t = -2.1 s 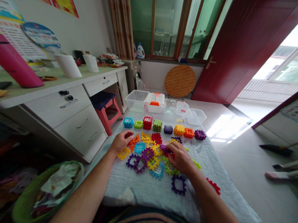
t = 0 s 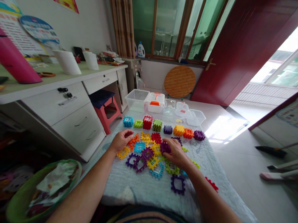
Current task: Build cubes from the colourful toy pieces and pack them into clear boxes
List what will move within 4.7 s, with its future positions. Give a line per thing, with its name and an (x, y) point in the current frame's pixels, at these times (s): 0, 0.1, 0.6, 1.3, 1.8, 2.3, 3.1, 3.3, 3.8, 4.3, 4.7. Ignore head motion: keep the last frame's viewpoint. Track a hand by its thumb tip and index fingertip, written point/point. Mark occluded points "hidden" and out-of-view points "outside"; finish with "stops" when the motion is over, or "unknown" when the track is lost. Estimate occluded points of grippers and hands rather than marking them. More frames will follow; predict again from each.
purple toy tiles: (165, 148) (165, 148) (166, 149) (164, 147) (181, 138) (202, 131) (200, 132) stops
red frame tile: (211, 185) (211, 185) (211, 185) (211, 185) (211, 185) (211, 185) (211, 185) (211, 185) (211, 185) (202, 171) (191, 149)
right hand: (166, 153)/(162, 141) (166, 153)/(162, 141) (168, 154)/(163, 141) (167, 154)/(160, 138) (182, 144)/(176, 129) (204, 135)/(200, 122) (203, 138)/(196, 124) (203, 137)/(199, 123) (210, 183)/(203, 159) (202, 173)/(194, 157) (188, 151)/(183, 144)

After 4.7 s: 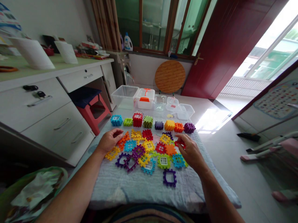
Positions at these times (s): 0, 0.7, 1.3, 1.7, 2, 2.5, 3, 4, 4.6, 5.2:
red frame tile: (180, 143) (167, 144) stops
dark purple frame tile: (169, 178) (169, 175) (166, 167) (165, 170) stops
red window tile: (161, 148) (161, 148) (161, 148) (161, 148) (157, 141) hidden hidden (147, 138) (147, 137) (150, 135)
blue toy tile: (178, 161) (177, 162) (169, 155) (169, 155) hidden hidden hidden hidden hidden hidden
right hand: (178, 145)/(174, 138) (172, 184)/(178, 153) (178, 167)/(171, 154) (176, 157)/(169, 150) (159, 146)/(155, 144) (148, 145)/(149, 143) (149, 141)/(146, 138) (150, 144)/(148, 139) (151, 145)/(150, 141) (156, 141)/(151, 141)

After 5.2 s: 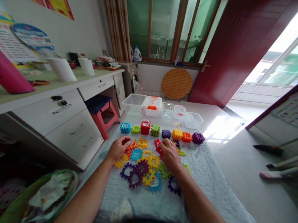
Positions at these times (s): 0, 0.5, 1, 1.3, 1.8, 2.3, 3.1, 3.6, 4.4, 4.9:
red window tile: (158, 146) (156, 150) (155, 153) (155, 151) (149, 152) (150, 152) (153, 151) (152, 147) (150, 144) (146, 121)
solid red tile: (157, 144) (148, 151) (148, 151) (148, 151) (148, 152) (149, 154) (152, 152) (152, 149) (150, 146) (146, 123)
left hand: (131, 142)/(131, 141) (131, 142)/(131, 141) (131, 142)/(131, 141) (131, 142)/(131, 141) (131, 142)/(131, 141) (138, 147)/(140, 141) (151, 158)/(154, 150) (153, 153)/(156, 145) (150, 150)/(153, 141) (142, 128)/(146, 121)
right hand: (163, 151)/(159, 151) (156, 156)/(152, 146) (154, 159)/(153, 146) (155, 156)/(154, 142) (148, 157)/(148, 151) (152, 158)/(149, 147) (155, 158)/(152, 145) (158, 153)/(157, 145) (161, 151)/(161, 148) (185, 154)/(184, 153)

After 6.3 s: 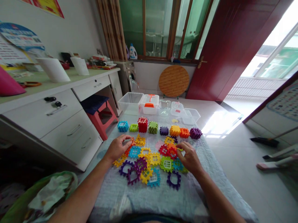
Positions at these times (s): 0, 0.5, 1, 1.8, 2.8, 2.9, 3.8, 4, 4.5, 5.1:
yellow window tile: (155, 159) (153, 159) (156, 149) (156, 147) stops
purple lattice tile: (141, 164) (141, 164) (141, 164) hidden (156, 148) (157, 148) (158, 149) (157, 149) (157, 152) (162, 145)
purple arch tile: (133, 175) (133, 175) (133, 175) (137, 173) (157, 150) (157, 149) (159, 149) (158, 150) (157, 152) (163, 145)
yellow lattice tile: (146, 175) (146, 175) (146, 175) hidden (160, 154) (161, 154) (153, 164) stops
right hand: (178, 149)/(176, 150) (154, 164)/(152, 159) (160, 148)/(157, 146) (142, 174)/(136, 170) (162, 148)/(162, 144) (164, 148)/(162, 147) (155, 155)/(159, 144) (154, 153)/(157, 146) (156, 158)/(155, 146) (160, 147)/(164, 140)

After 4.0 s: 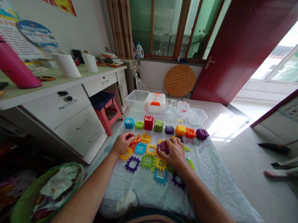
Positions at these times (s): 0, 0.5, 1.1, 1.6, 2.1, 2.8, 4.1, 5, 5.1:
dark purple frame tile: (179, 179) (179, 179) (179, 179) (179, 179) (179, 179) (179, 179) (179, 179) (182, 166) (181, 159)
purple lattice tile: (163, 147) (163, 150) (169, 143) (166, 146) (166, 146) (182, 141) (203, 131) stops
purple arch tile: (163, 148) (163, 150) (169, 144) (166, 147) (166, 146) (182, 142) hidden hidden hidden
right hand: (160, 152)/(163, 144) (162, 156)/(161, 145) (166, 146)/(170, 139) (164, 151)/(166, 142) (164, 152)/(166, 143) (182, 147)/(180, 137) (196, 151)/(194, 148) (189, 169)/(185, 172) (186, 160)/(182, 160)

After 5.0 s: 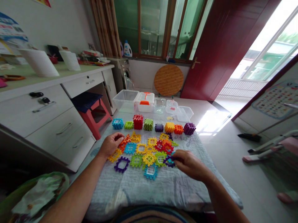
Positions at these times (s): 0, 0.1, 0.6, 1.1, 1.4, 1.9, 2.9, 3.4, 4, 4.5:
dark purple frame tile: (169, 160) (169, 154) (167, 148) (168, 149) (168, 148) (160, 125) stops
right hand: (176, 162)/(173, 165) (173, 154)/(170, 154) (168, 150)/(168, 143) (166, 154)/(166, 145) (165, 153)/(165, 143) (161, 128)/(161, 122) (159, 141)/(157, 135) (167, 146)/(163, 143) (170, 144)/(166, 143) (161, 146)/(158, 143)

